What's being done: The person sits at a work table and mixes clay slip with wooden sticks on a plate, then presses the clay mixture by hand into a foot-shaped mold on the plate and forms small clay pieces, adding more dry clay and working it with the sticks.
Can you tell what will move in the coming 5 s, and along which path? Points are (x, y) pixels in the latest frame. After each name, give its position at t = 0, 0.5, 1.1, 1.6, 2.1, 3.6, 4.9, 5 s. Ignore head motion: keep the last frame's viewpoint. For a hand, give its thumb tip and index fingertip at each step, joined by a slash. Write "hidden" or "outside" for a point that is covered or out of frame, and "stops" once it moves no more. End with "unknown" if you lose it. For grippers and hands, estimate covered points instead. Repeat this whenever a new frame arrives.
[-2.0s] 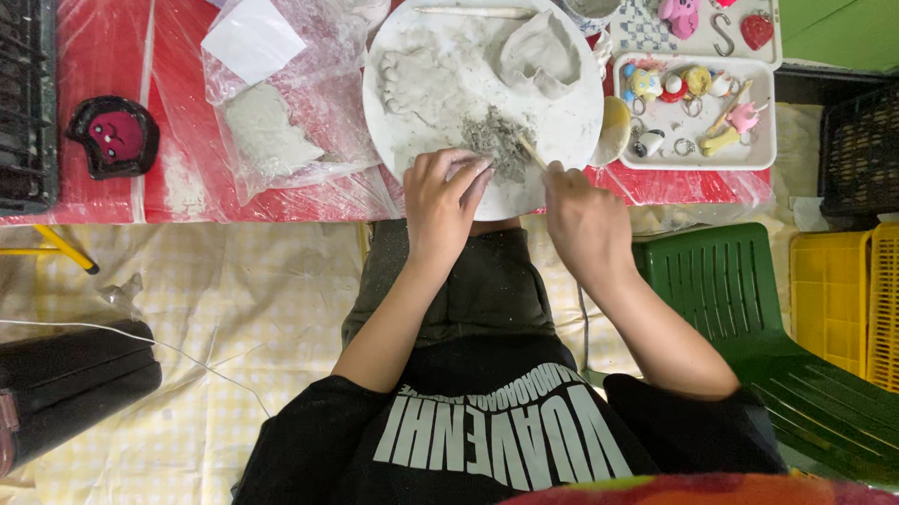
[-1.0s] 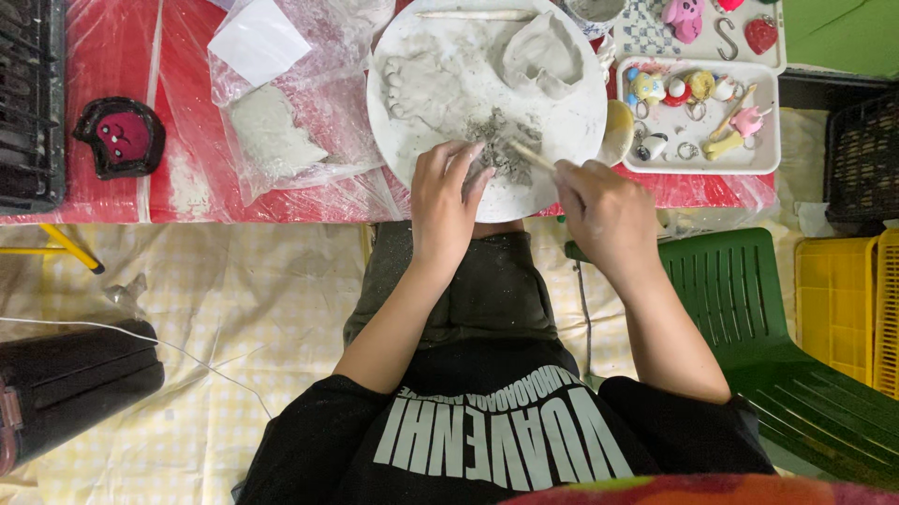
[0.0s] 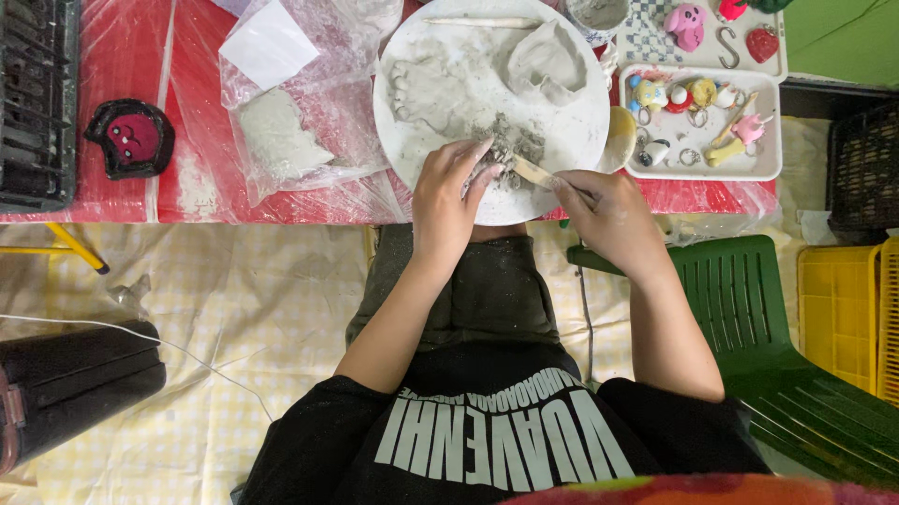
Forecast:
flat wooden modeling tool: (534, 173) (535, 168) (534, 174) (549, 134) (572, 154) stops
left hand: (496, 170)/(488, 138) (506, 158)/(503, 128) (505, 156)/(500, 127) (488, 165)/(488, 137) (503, 179)/(506, 153) (492, 177)/(505, 149) (490, 175)/(506, 144) (488, 168)/(507, 141)
right hand: (558, 185)/(555, 179) (563, 186)/(556, 185) (565, 194)/(558, 191) (565, 151)/(570, 118) (514, 169)/(519, 148) (517, 153)/(507, 142) (500, 166)/(488, 161) (498, 161)/(487, 154)

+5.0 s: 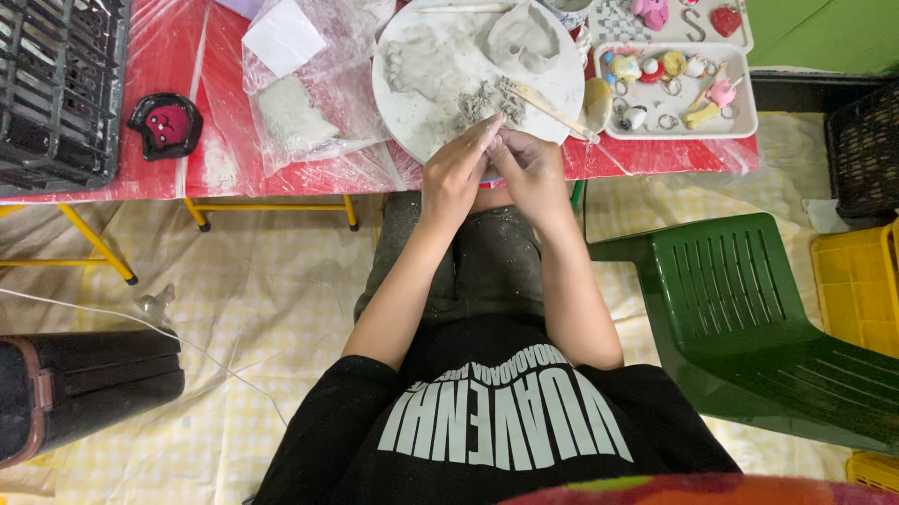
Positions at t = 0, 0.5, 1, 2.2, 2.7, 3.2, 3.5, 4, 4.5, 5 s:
small gray clay piece: (496, 137) (496, 145) (492, 152) (498, 144) (495, 157) (457, 164) (457, 158) (459, 150) (460, 142) (453, 93)
left hand: (483, 150)/(497, 117) (492, 158)/(488, 128) (489, 160)/(491, 134) (493, 159)/(500, 122) (489, 164)/(498, 145) (425, 111)/(463, 78) (430, 101)/(448, 67) (374, 98)/(409, 50) (429, 92)/(454, 59) (464, 77)/(470, 72)
right hand: (492, 142)/(482, 138) (507, 151)/(491, 145) (491, 156)/(497, 140) (500, 150)/(488, 144) (495, 163)/(486, 154) (460, 180)/(462, 160) (463, 181)/(454, 152) (437, 193)/(415, 113) (474, 76)/(460, 33) (511, 146)/(510, 118)

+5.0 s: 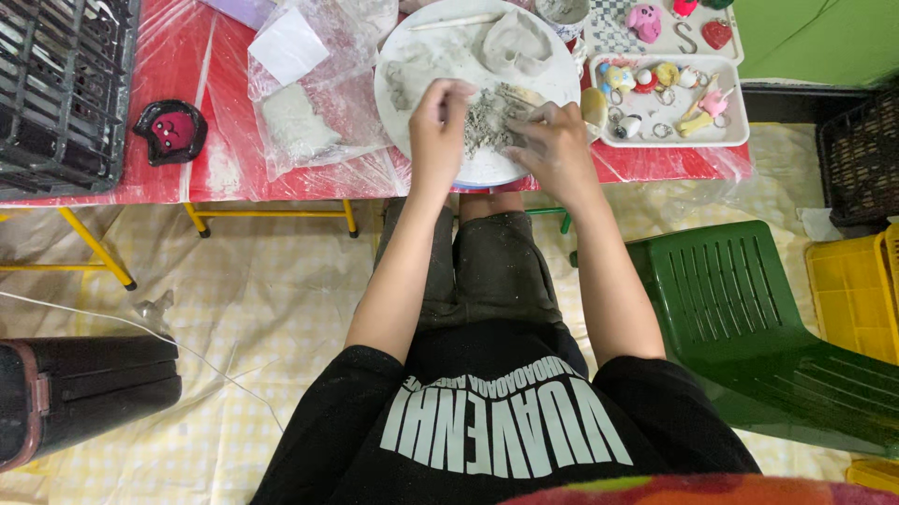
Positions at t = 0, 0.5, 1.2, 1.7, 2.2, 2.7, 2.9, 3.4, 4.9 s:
small gray clay piece: (452, 101) (473, 105) (498, 134) (476, 144) (467, 126) hidden hidden hidden hidden
left hand: (463, 86)/(469, 81) (476, 118)/(477, 90) (491, 146)/(492, 114) (461, 157)/(475, 122) (467, 133)/(467, 111) (467, 140)/(466, 108) (471, 140)/(468, 111) (465, 143)/(464, 113) (478, 147)/(472, 123)
right hand: (509, 153)/(508, 126) (508, 149)/(506, 125) (507, 128)/(509, 118) (483, 148)/(474, 140) (537, 110)/(541, 92) (482, 109)/(487, 99) (497, 126)/(501, 110) (488, 144)/(488, 111) (532, 165)/(540, 158)

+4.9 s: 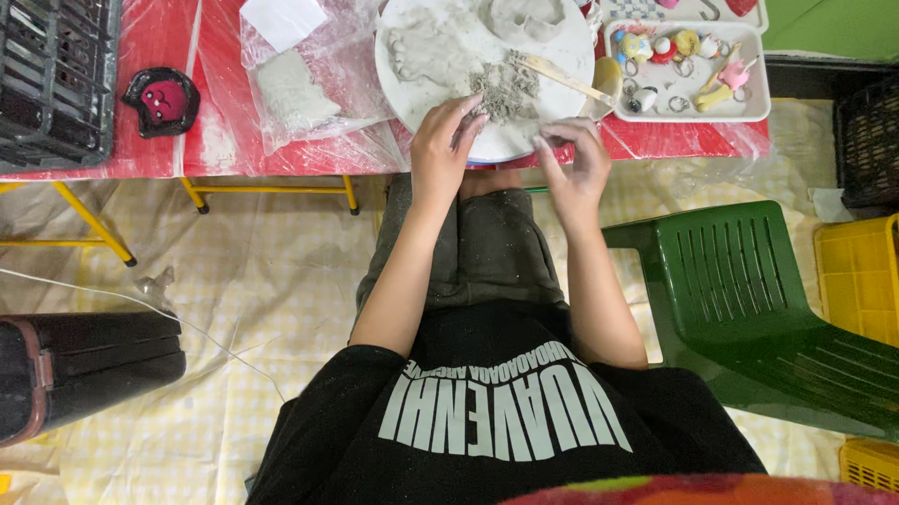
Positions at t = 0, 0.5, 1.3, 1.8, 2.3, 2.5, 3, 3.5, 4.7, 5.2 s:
left hand: (484, 121)/(478, 95) (485, 118)/(480, 90) (475, 116)/(474, 88) (473, 114)/(472, 94) (474, 112)/(473, 92) (472, 112)/(472, 91) (458, 114)/(455, 87) (469, 117)/(463, 83) (498, 131)/(492, 110) (510, 128)/(508, 101)
right hand: (539, 141)/(548, 134) (466, 257)/(466, 240) (489, 207)/(493, 199) (541, 99)/(539, 78) (526, 110)/(523, 88) (536, 92)/(538, 73) (525, 107)/(528, 86) (486, 112)/(485, 92) (509, 118)/(499, 109) (521, 113)/(518, 104)

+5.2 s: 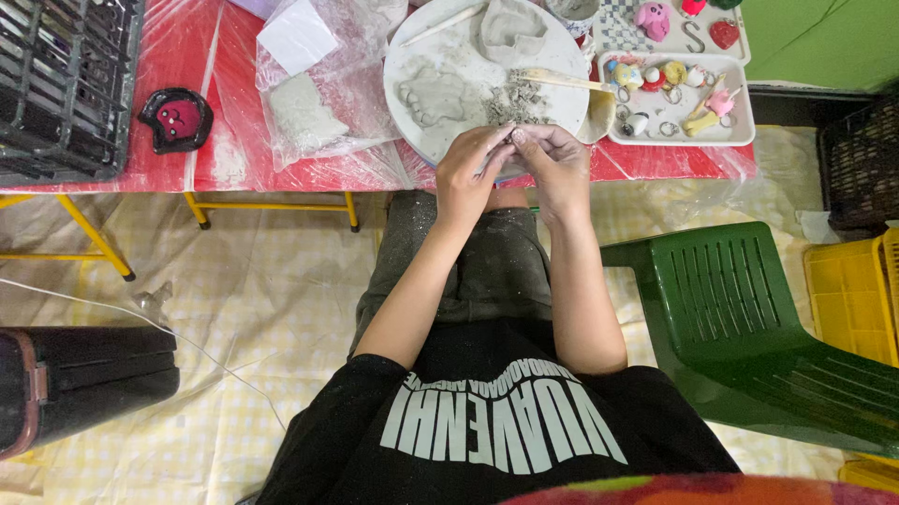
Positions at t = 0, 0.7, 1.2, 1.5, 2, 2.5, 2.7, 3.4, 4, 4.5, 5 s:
small gray clay piece: (513, 135) (512, 141) (473, 161) (466, 168) hidden hidden hidden (484, 184) (491, 163) (480, 155) (467, 148)
left hand: (509, 148)/(507, 123) (502, 151)/(500, 131) (448, 116)/(482, 85) (441, 118)/(452, 82) (398, 106)/(430, 64) (446, 108)/(502, 77) (447, 103)/(492, 72) (461, 134)/(482, 103) (481, 150)/(505, 140) (469, 138)/(486, 121) (457, 132)/(476, 103)
right hand: (520, 134)/(517, 126) (522, 134)/(522, 123) (475, 179)/(472, 162) (480, 181)/(484, 141) (434, 176)/(426, 99) (458, 198)/(433, 109) (468, 178)/(452, 107) (488, 201)/(485, 170) (494, 180)/(496, 154) unknown

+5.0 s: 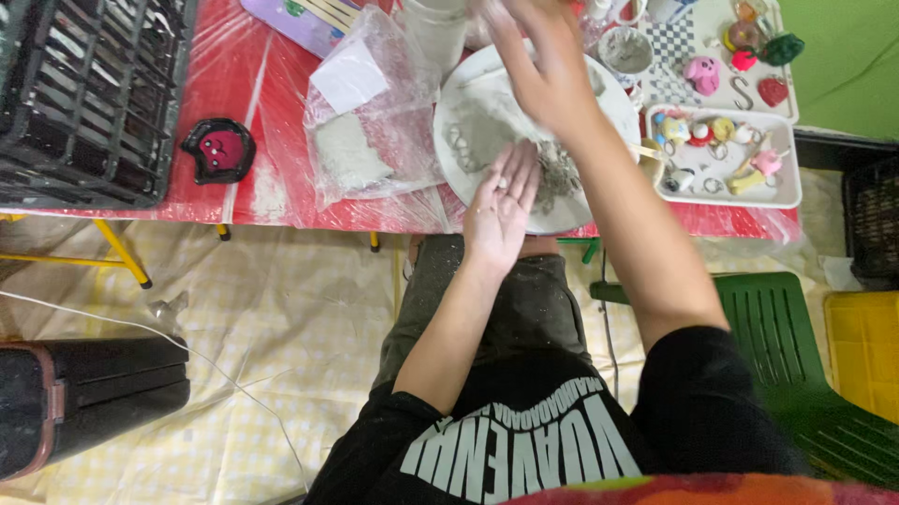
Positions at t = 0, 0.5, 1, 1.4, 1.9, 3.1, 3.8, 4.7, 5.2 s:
small gray clay piece: (501, 184) (507, 199) (530, 208) (524, 224) (538, 209) (535, 222) (530, 220) (546, 213) (532, 220)
left hand: (493, 169)/(513, 140) (506, 175)/(530, 141) (519, 190)/(547, 174) (507, 193)/(542, 175) (528, 204)/(542, 199) (531, 223)/(533, 200) (523, 215)/(528, 196) (542, 226)/(543, 189) (525, 214)/(527, 164)
right hand: (494, 13)/(484, 0) (527, 243)/(528, 238) (534, 228)/(535, 201) (523, 231)/(539, 221) (544, 223)/(554, 203) (532, 236)/(551, 221) (528, 233)/(547, 213) (557, 219)/(544, 203) (542, 228)/(551, 214)

